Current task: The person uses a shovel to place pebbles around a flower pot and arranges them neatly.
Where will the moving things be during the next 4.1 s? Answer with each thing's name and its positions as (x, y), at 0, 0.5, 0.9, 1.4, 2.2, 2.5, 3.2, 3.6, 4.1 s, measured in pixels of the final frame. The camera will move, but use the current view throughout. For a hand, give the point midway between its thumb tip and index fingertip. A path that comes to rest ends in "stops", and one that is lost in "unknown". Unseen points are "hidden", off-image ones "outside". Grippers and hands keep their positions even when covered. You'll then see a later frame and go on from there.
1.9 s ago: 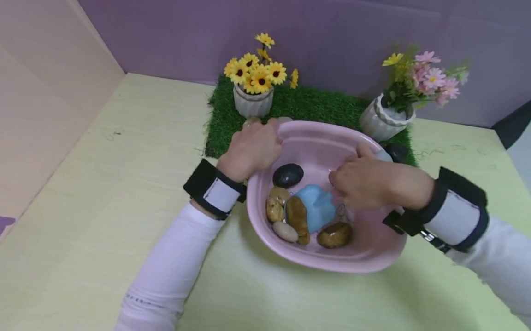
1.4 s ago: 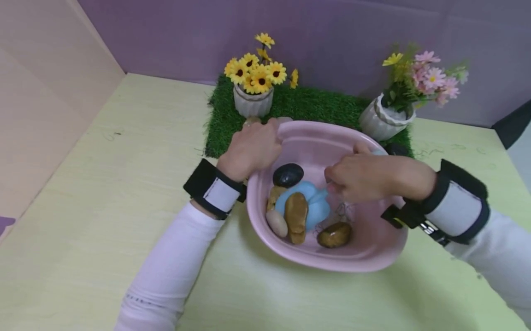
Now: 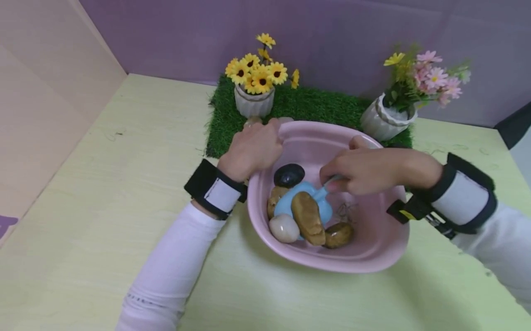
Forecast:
light blue toy shovel: (314, 200) (314, 206) (315, 205) (325, 187) (340, 150) (338, 134) (324, 97) (319, 91) (311, 91)
white oval pebble: (285, 229) (287, 230) (287, 227) (299, 206) (312, 162) (309, 144) (294, 99) (288, 92) (281, 86)
long flat brown pebble: (308, 218) (312, 223) (313, 223) (327, 205) (342, 166) (340, 150) (324, 109) (315, 101) (303, 96)
right hand: (329, 192) (329, 199) (330, 201) (345, 184) (361, 148) (358, 135) (348, 104) (341, 93) (333, 95)

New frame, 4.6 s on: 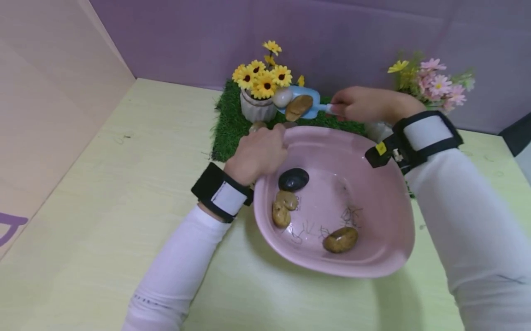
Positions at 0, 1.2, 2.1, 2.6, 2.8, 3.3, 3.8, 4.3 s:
light blue toy shovel: hidden (294, 115) (281, 121) (274, 122) (271, 122) (272, 122) (302, 112) (338, 101)
white oval pebble: hidden (268, 115) (254, 123) (246, 127) (237, 131) stops
long flat brown pebble: hidden (286, 122) (275, 124) (267, 126) (260, 127) (236, 144) stops

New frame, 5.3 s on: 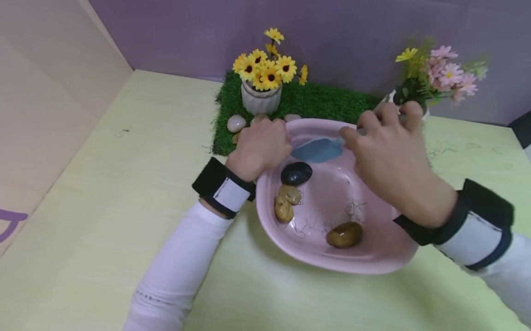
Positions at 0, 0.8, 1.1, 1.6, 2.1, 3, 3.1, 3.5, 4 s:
light blue toy shovel: (322, 150) (312, 147) (318, 154) (323, 161) (317, 165) (308, 188) (308, 188) (313, 198) (321, 203)
black oval pebble: (296, 174) (296, 174) (299, 177) (299, 182) (295, 188) (292, 201) (292, 201) (298, 212) (307, 216)
flat tan pebble: (290, 194) (290, 194) (290, 194) (289, 198) (288, 203) (286, 215) (285, 217) (290, 230) (302, 239)
speckled tan pebble: (284, 210) (284, 210) (285, 212) (285, 216) (287, 220) (290, 227) (292, 229) (288, 228) (284, 225)
right hand: (358, 129) (334, 125) (335, 133) (339, 138) (336, 147) (323, 172) (322, 172) (327, 178) (336, 185)

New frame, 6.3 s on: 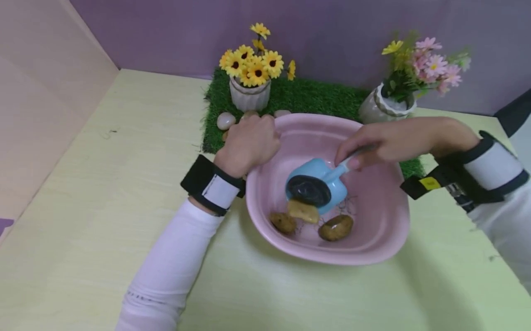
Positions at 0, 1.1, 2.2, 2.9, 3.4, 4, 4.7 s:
light blue toy shovel: (324, 181) (333, 133) (324, 96) (311, 94) (309, 94) (309, 103) (304, 107)
black oval pebble: (309, 190) (316, 136) (308, 95) (293, 91) (292, 90) (293, 103) (287, 107)
flat tan pebble: (304, 211) (308, 153) (293, 106) (277, 96) (276, 94) (277, 106) (273, 112)
right hand: (342, 167) (355, 126) (349, 97) (340, 103) (338, 104) (336, 112) (327, 112)

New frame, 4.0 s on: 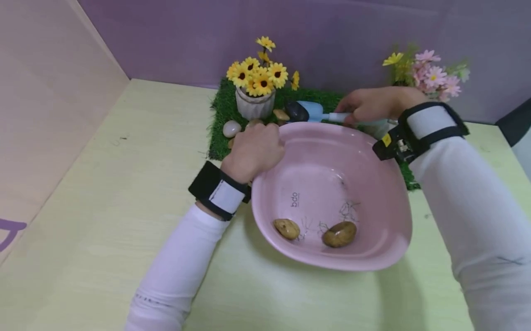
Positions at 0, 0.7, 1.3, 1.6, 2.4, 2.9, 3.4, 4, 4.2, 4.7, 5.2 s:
light blue toy shovel: (312, 112) (307, 115) (305, 115) (306, 113) (326, 109) (330, 100) (334, 103) (344, 163) (353, 177) (365, 199) (366, 218)
black oval pebble: (297, 112) (291, 116) (287, 116) (286, 116) (290, 112) stops
flat tan pebble: (281, 115) (277, 120) (271, 119) stops
right hand: (338, 120) (330, 121) (326, 119) (328, 114) (357, 109) (367, 100) (373, 102) (374, 150) (381, 167) (390, 192) (391, 203)

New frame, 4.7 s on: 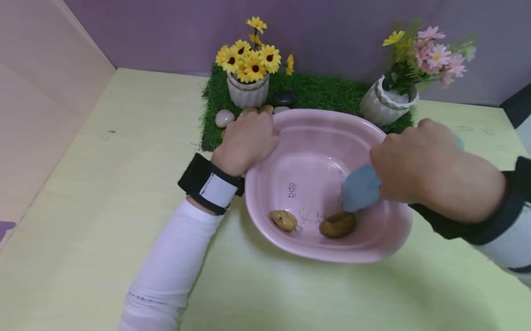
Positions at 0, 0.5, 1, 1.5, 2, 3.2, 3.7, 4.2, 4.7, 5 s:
light blue toy shovel: (363, 188) (364, 208) (343, 206) (320, 199) (326, 206) (302, 192) (303, 198) (304, 199) stops
glossy brown oval pebble: (338, 224) (329, 225) (313, 223) (308, 225) (310, 227) (295, 220) (298, 218) (299, 218) (301, 219) (304, 220)
right hand: (390, 180) (391, 191) (363, 183) (334, 179) (343, 187) (328, 177) (323, 188) (325, 188) (328, 187) (330, 190)

